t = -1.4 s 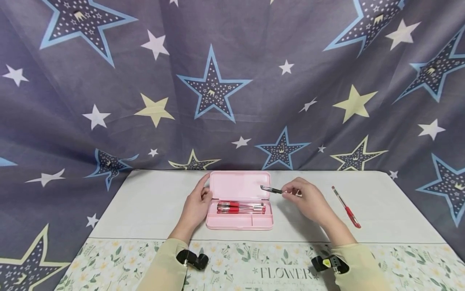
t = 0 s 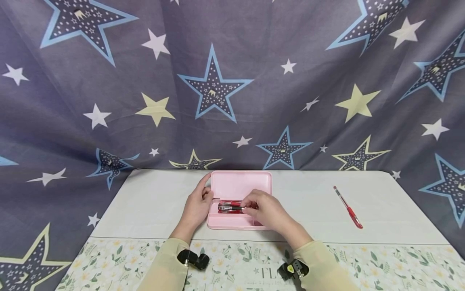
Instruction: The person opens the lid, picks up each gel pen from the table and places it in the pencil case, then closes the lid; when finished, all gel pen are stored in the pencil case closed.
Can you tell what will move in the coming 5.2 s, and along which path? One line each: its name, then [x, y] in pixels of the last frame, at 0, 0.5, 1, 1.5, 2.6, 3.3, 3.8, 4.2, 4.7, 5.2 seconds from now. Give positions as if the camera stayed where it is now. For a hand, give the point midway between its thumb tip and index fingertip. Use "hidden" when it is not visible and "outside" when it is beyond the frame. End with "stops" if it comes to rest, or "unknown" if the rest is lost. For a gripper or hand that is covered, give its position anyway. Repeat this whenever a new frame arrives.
right hand: [238, 208] [238, 209] [238, 210] [237, 210] [246, 205] [278, 197] [300, 192] [314, 190] [329, 190] [340, 192]

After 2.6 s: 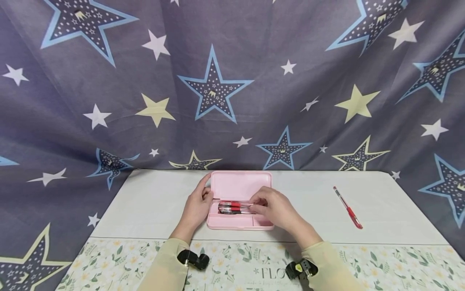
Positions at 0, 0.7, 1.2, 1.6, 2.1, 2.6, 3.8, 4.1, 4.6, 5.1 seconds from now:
red gel pen: [348, 208] [348, 208] [348, 208] [348, 208] [348, 208] [348, 208] [347, 209] [343, 209] [340, 208] [337, 211]
right hand: [246, 206] [278, 197] [300, 193] [314, 190] [328, 190] [340, 192] [336, 204] [333, 204] [332, 207] [332, 210]

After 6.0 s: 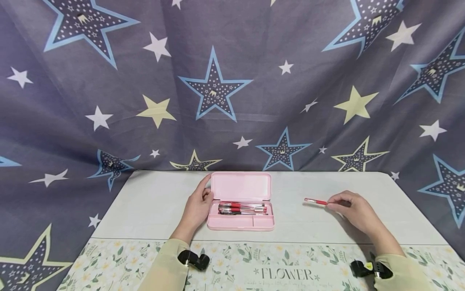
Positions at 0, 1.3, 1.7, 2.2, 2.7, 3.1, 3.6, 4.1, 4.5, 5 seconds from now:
red gel pen: [327, 204] [261, 201] [250, 204] [242, 206] [242, 205] [242, 205] [242, 205] [242, 205] [242, 205] hidden
pink pencil case with hinged lid: [240, 201] [240, 201] [240, 201] [240, 201] [240, 201] [240, 201] [241, 201] [241, 204] [241, 208] [241, 212]
left hand: [207, 182] [207, 182] [207, 182] [207, 182] [207, 182] [207, 182] [207, 181] [207, 182] [208, 187] [212, 198]
right hand: [321, 204] [258, 202] [246, 204] [239, 206] [239, 206] [242, 206] [255, 199] [268, 186] [266, 190] [255, 200]

